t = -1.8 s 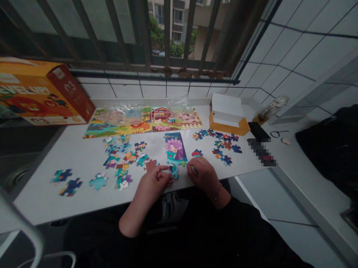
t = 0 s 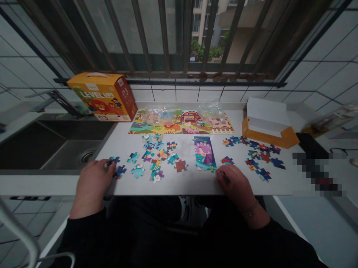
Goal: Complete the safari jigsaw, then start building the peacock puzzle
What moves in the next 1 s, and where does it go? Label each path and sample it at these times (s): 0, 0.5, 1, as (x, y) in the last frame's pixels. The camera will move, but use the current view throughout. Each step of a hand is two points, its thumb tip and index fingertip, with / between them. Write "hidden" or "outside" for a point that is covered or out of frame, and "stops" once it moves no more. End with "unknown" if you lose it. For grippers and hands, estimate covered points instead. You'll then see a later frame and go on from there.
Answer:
left hand: (114, 163)/(110, 164) (160, 172)/(163, 166) (163, 176)/(164, 163)
right hand: (219, 173)/(218, 176) (219, 172)/(218, 175) (238, 175)/(237, 172)

